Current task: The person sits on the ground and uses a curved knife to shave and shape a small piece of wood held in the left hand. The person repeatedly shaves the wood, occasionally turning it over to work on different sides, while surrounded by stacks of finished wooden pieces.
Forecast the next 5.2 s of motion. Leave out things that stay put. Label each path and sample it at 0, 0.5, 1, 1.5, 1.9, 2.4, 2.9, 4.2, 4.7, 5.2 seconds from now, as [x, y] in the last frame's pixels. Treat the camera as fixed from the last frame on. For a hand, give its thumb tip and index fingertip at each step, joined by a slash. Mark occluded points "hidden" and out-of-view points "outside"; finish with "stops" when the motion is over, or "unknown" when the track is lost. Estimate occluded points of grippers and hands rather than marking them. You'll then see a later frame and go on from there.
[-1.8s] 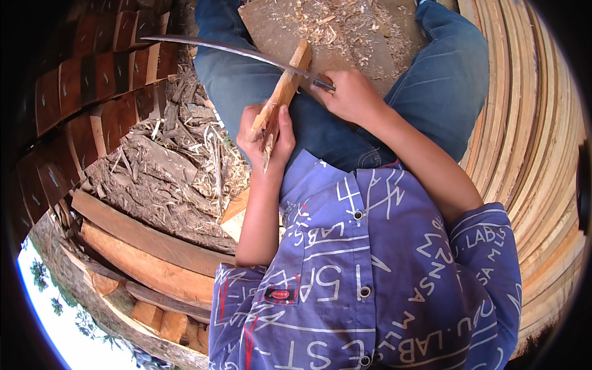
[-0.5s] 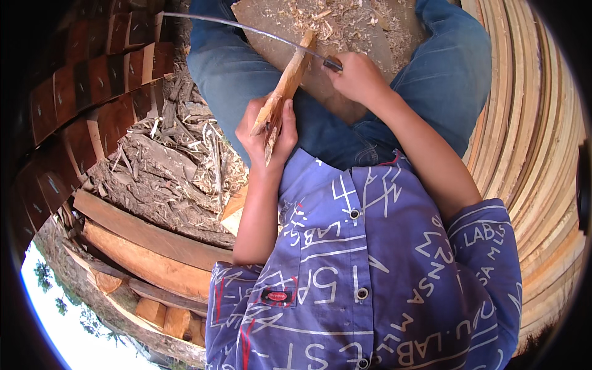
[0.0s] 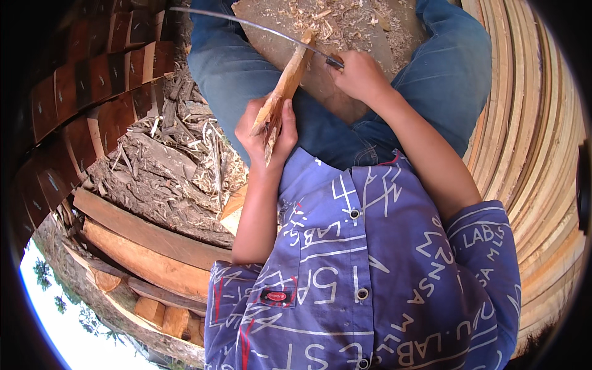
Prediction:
long curved knife: [264, 29] [267, 27] [253, 40] [242, 52] [249, 42] [243, 49] [244, 49] [266, 27] [254, 29] [223, 55]
small carved piece of wood: [284, 89] [282, 91] [283, 93] [283, 91] [282, 89] [279, 89] [279, 89] [284, 89] [275, 92] [267, 93]
left hand: [285, 100]/[276, 96] [285, 98]/[275, 97] [284, 101]/[275, 97] [283, 104]/[275, 102] [283, 103]/[274, 99] [282, 103]/[273, 99] [281, 102]/[271, 100] [282, 104]/[274, 100] [268, 123]/[272, 90] [258, 116]/[268, 88]
right hand: [328, 67]/[335, 64] [333, 62]/[341, 61] [329, 72]/[336, 68] [319, 76]/[326, 72] [319, 73]/[330, 71] [323, 75]/[328, 70] [328, 76]/[334, 71] [337, 71]/[339, 67] [315, 77]/[331, 79] [300, 98]/[318, 95]

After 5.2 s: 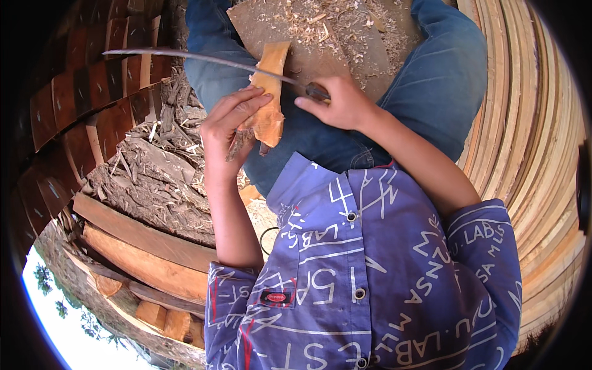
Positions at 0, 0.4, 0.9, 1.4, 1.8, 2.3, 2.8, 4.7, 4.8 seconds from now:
long curved knife: [222, 61] [195, 90] [232, 50] [276, 25] [262, 31] [245, 35] [263, 25] [243, 38] [239, 39]
left hand: [257, 122]/[267, 94] [256, 127]/[260, 98] [263, 108]/[252, 86] [257, 116]/[259, 86] [263, 119]/[262, 90] [271, 106]/[262, 87] [269, 106]/[258, 89] [265, 124]/[269, 96] [254, 117]/[258, 89]
right hand: [299, 103]/[316, 100] [290, 107]/[303, 102] [312, 92]/[322, 90] [331, 82]/[339, 84] [320, 77]/[331, 79] [317, 83]/[325, 85] [320, 76]/[327, 76] [324, 83]/[328, 83] [316, 86]/[321, 85]

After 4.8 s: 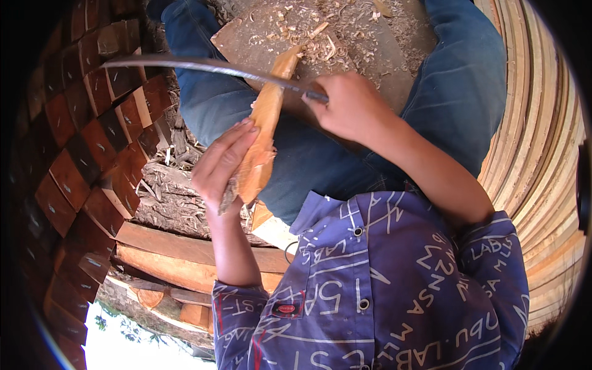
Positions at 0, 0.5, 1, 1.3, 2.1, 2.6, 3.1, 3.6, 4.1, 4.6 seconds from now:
long curved knife: [224, 68] [220, 66] [216, 79] [227, 62] [211, 70] [254, 35] [217, 60] [265, 16] [263, 30] [278, 41]
small carved piece of wood: [265, 125] [261, 127] [255, 126] [254, 124] [252, 124] [253, 118] [242, 114] [246, 109] [231, 96] [241, 80]
left hand: [256, 153]/[254, 126] [248, 150]/[247, 125] [251, 145]/[243, 124] [249, 143]/[242, 121] [248, 138]/[237, 118] [251, 137]/[236, 113] [244, 133]/[228, 109] [243, 128]/[228, 112] [231, 102]/[215, 100] [224, 82]/[220, 74]
right hand: [314, 101]/[319, 97] [322, 99]/[323, 93] [324, 100]/[326, 93] [327, 91]/[333, 88] [322, 89]/[324, 83] [331, 79]/[334, 74] [327, 80]/[329, 73] [340, 66]/[343, 66] [342, 72]/[347, 66] [357, 70]/[358, 58]

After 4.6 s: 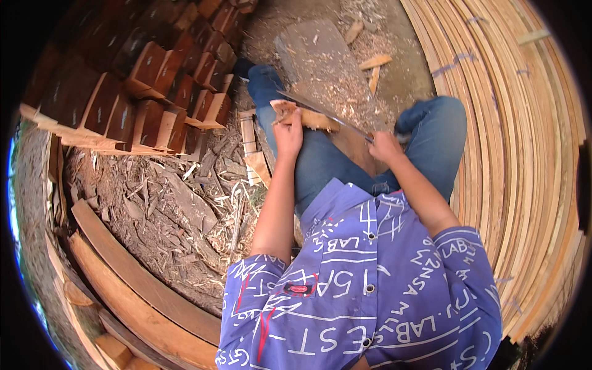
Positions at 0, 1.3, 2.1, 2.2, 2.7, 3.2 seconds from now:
long curved knife: [326, 114] [287, 105] [297, 103] stops
small carved piece of wood: [305, 117] [316, 138] [323, 127] [319, 129] [316, 136] [315, 135]
left hand: [297, 111]/[294, 108] [313, 141]/[306, 140] [326, 126]/[320, 128] [324, 128]/[317, 131] [321, 135]/[318, 143] [318, 134]/[316, 142]
right hand: [369, 144]/[370, 138] [331, 134]/[337, 149] [338, 137]/[342, 154] [334, 135]/[339, 154] [332, 134]/[337, 154] [330, 132]/[332, 152]

